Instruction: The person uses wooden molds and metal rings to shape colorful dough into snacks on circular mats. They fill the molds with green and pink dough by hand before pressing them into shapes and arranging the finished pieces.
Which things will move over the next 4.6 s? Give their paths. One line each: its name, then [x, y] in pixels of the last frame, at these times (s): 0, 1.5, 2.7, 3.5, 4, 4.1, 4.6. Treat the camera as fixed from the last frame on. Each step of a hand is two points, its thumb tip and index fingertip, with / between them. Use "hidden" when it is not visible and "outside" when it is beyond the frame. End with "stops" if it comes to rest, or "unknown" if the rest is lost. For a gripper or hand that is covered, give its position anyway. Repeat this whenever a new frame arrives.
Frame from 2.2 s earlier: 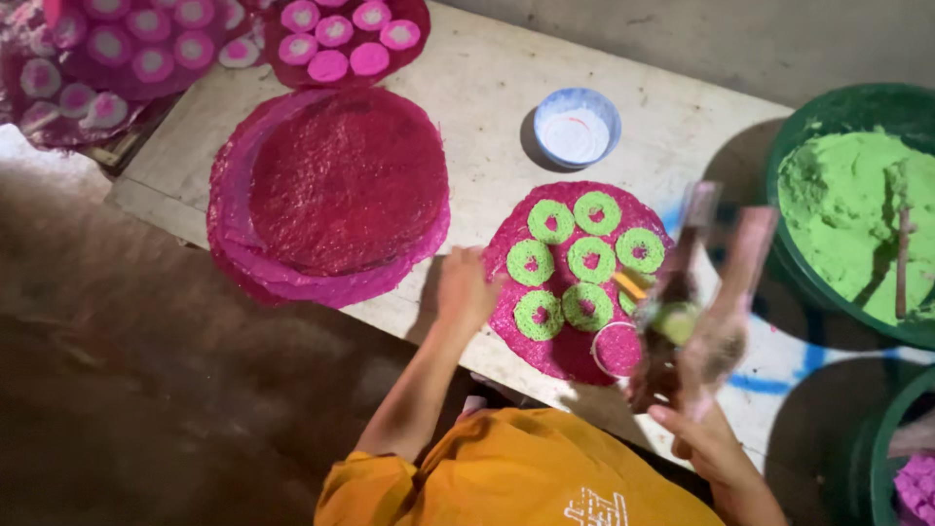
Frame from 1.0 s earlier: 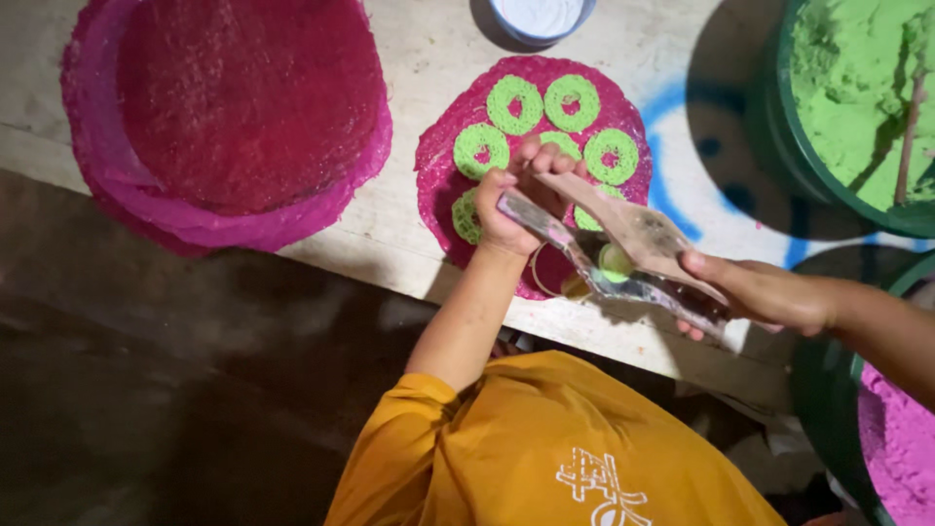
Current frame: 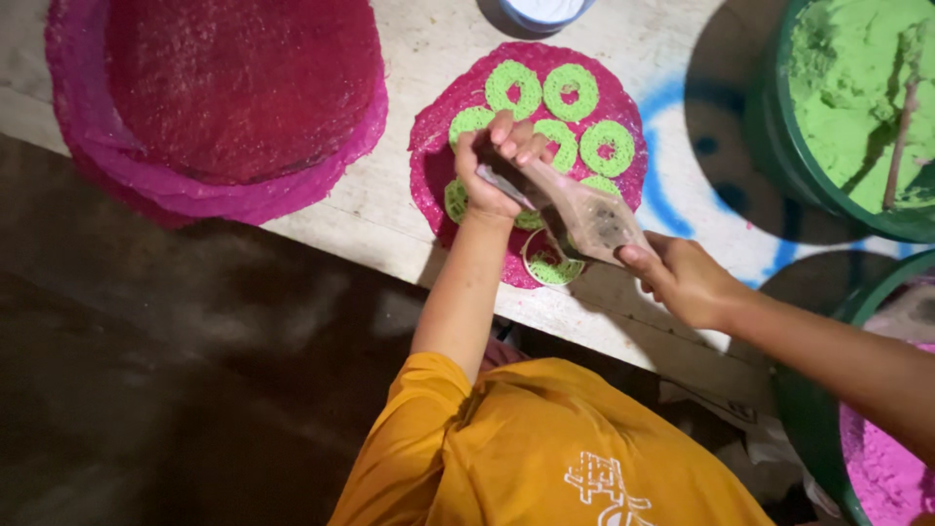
wooden press with green dough: [581, 216] [820, 312] [728, 264] [738, 246] stops
wooden press with pink dough: [909, 310] [909, 310] hidden outside outside [727, 183] [519, 184]
thin metal ring: [554, 257] [564, 265] [395, 220] stops
left hand: [471, 126]/[495, 143] [527, 298]/[557, 260] [412, 257]/[361, 178] [500, 182]/[492, 117] [625, 137]/[633, 68] [581, 92]/[643, 54] [400, 98]/[436, 127]
right hand: [623, 247]/[632, 268] [855, 405]/[752, 340] [687, 316]/[745, 326] [889, 319]/[875, 334] outside/[926, 273] [817, 244]/[727, 263] [564, 199]/[576, 234]

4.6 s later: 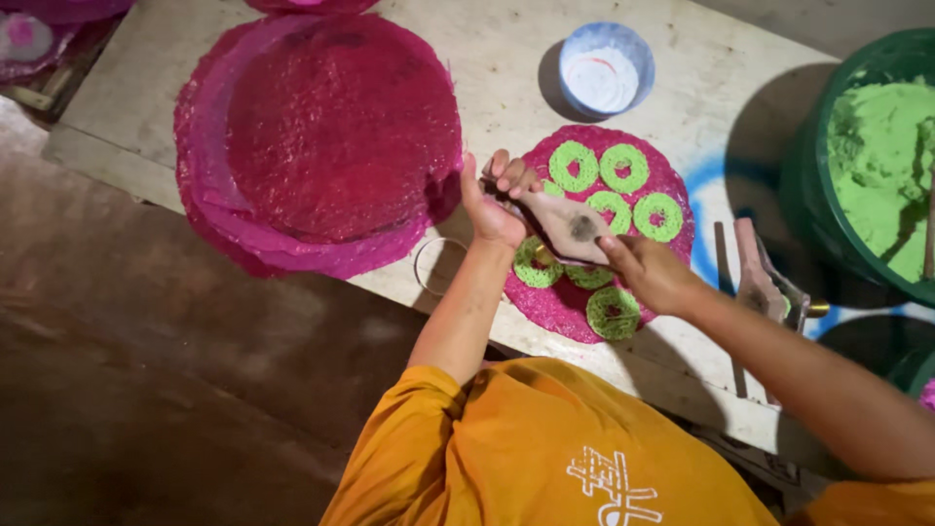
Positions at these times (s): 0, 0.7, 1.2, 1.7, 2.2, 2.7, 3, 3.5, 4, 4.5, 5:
wooden press with pink dough: [562, 226] [575, 175] [566, 167] [618, 206] [625, 230] [631, 225] [686, 215] [728, 474] [674, 454] [712, 310] [603, 191]
left hand: [466, 153]/[494, 177] [469, 95]/[501, 121] [482, 97]/[502, 121] [535, 128]/[553, 152] [544, 147]/[562, 172] [562, 198]/[578, 218] [579, 272]/[583, 220] [709, 520]/[744, 520] [643, 395]/[639, 387] [642, 323]/[663, 337] [576, 251]/[586, 229]
right hand: [605, 239]/[614, 272] [623, 194]/[628, 239] [599, 178]/[603, 203] [662, 222]/[671, 270] [659, 243]/[658, 261] [672, 250]/[670, 278] [714, 252]/[699, 280] [799, 502]/[851, 435] outside/[778, 518] outside outside

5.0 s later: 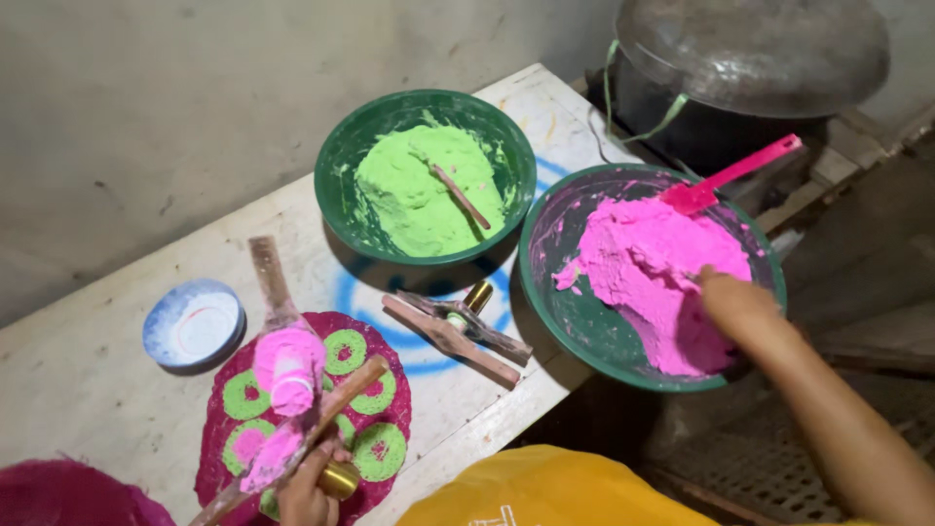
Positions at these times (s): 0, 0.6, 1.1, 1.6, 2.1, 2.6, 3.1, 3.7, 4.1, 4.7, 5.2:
wooden press with pink dough: [289, 402] [259, 425] [268, 374] [355, 377] [280, 437] [262, 437] [180, 466] [180, 403] [209, 396] [240, 386] [351, 410]
wooden spatula with pink dough: [675, 273] [612, 239] [655, 240] [354, 398] [254, 472] [228, 476] [197, 449] [259, 417] [306, 367] hidden hidden
left hand: [327, 452]/[323, 425] [304, 462]/[298, 440] [309, 385]/[298, 375] [368, 402]/[359, 376] [296, 442]/[294, 430] [261, 443]/[233, 411] [207, 451]/[169, 447] [206, 407]/[115, 411] [229, 402]/[125, 384] [281, 412]/[262, 398] [370, 474]/[371, 435]
right hand: [709, 282]/[710, 285] [629, 244]/[635, 239] [677, 246]/[670, 240] [398, 375]/[394, 366] [340, 410]/[300, 403] [319, 409]/[285, 401] [305, 405]/[278, 378] [315, 409]/[299, 386] [354, 352]/[337, 345] [515, 233]/[493, 234] [350, 377]/[323, 271]

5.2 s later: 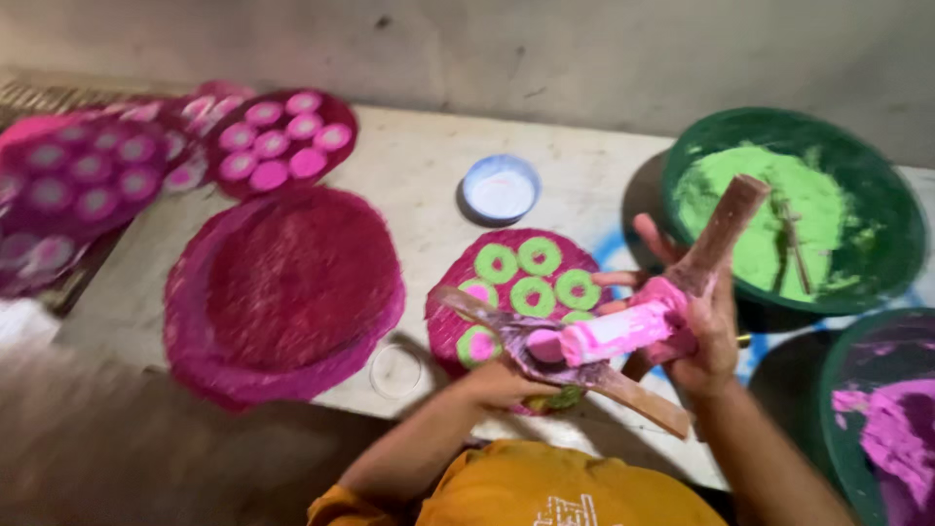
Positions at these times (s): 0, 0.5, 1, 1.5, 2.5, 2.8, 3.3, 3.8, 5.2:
wooden press with pink dough: [614, 336] [509, 378] [639, 274] [688, 317] [540, 353] [536, 354] [513, 360] [561, 339] [542, 280]
left hand: [570, 392]/[585, 367] [526, 395]/[524, 372] [432, 330]/[413, 315] [495, 294]/[495, 280] [423, 281]/[474, 260] [434, 312]/[451, 292] [418, 318]/[437, 316] [462, 297]/[475, 279] [464, 234]/[479, 237]
right hand: [679, 313]/[704, 218] [532, 392]/[526, 315] [605, 360]/[614, 348] [637, 387]/[644, 364] [605, 371]/[580, 403] [592, 356]/[587, 406] [560, 370]/[589, 415] [620, 347]/[609, 386] [580, 292]/[598, 330]

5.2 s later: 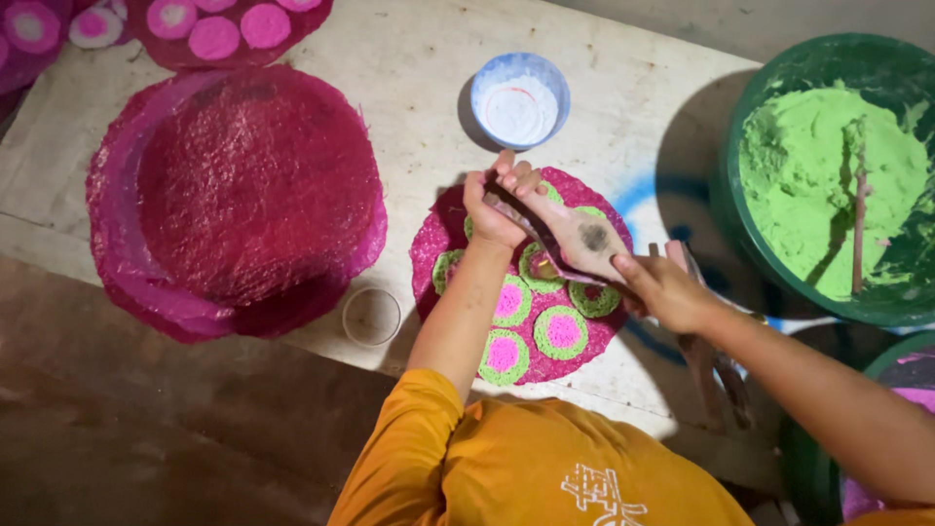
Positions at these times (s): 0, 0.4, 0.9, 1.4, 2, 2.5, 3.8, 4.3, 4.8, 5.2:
wooden press with pink dough: [573, 238] [615, 251] [625, 268] [629, 210] [594, 199] [553, 188] [225, 261] [258, 262] [274, 250] [274, 250]
round magenta mat with green dough rings: [523, 278] [523, 278] [523, 278] [523, 278] [523, 278] [523, 278] [523, 278] [523, 278] [523, 278] [548, 277]
small blue bowl of white powder: [520, 101] [520, 101] [520, 101] [520, 101] [520, 101] [520, 101] [520, 101] [520, 101] [561, 100] [684, 391]
left hand: [481, 168]/[500, 175] [527, 167]/[543, 165] [555, 181]/[570, 192] [561, 117]/[573, 125] [527, 103]/[542, 114] [467, 97]/[483, 113] [304, 189]/[272, 179] [333, 222]/[307, 195] [443, 238]/[439, 215] [462, 212]/[454, 203]
right hand: [618, 259]/[627, 300] [672, 265]/[650, 306] [679, 287]/[680, 325] [690, 224]/[682, 245] [641, 203]/[638, 236] [588, 191]/[595, 211] [628, 313]/[631, 300] [604, 233]/[605, 224] [582, 137]/[588, 121] [720, 442]/[733, 415]

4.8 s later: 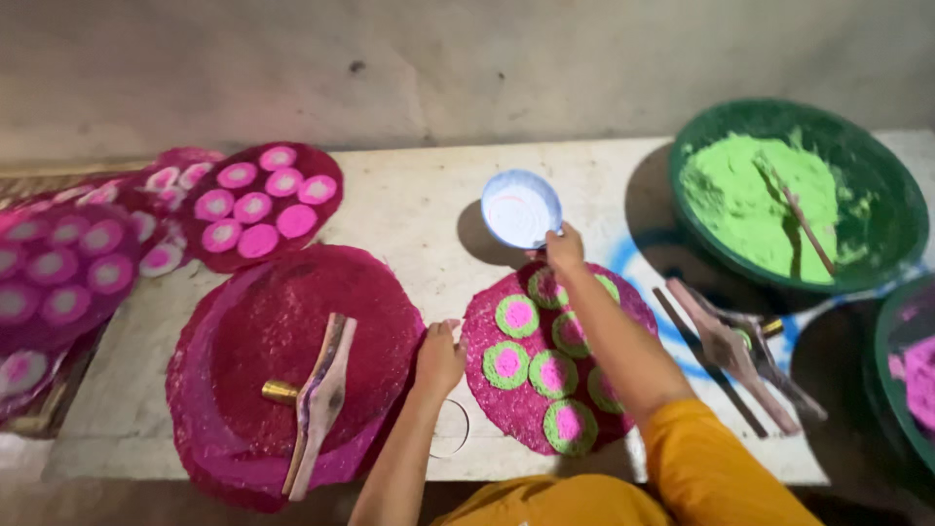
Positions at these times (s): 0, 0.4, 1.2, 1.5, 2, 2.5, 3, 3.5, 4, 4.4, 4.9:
wooden press with green dough: [738, 351] [738, 351] [738, 351] [738, 351] [738, 351] [738, 351] [738, 351] [738, 351] [738, 351] [738, 351] [733, 321]
wooden press with pink dough: [317, 402] [317, 402] [317, 402] [317, 402] [329, 376] [337, 349] [406, 334] [541, 304] [634, 484] [596, 365] [343, 345]
round magenta mat with green dough rings: [558, 355] [560, 347] [495, 272] [451, 218] [455, 209] stops
small blue bowl of white powder: [522, 210] [716, 408] [707, 401] stops
plain round magenta mat: [307, 358] [307, 358] [307, 358] [307, 358] [307, 358] [317, 322] [543, 348] [568, 349] stops
left hand: [464, 338]/[455, 321] [473, 314]/[463, 309] [445, 203]/[460, 194] [388, 165]/[395, 153] [338, 272]/[320, 243] [337, 373]/[297, 337] [418, 330]/[388, 291] [599, 354]/[599, 319] [742, 465]/[745, 454] [734, 387]/[734, 366] [402, 317]/[400, 323]
right hand: [547, 230]/[547, 219] [771, 447]/[770, 419] [785, 400]/[806, 391] unknown

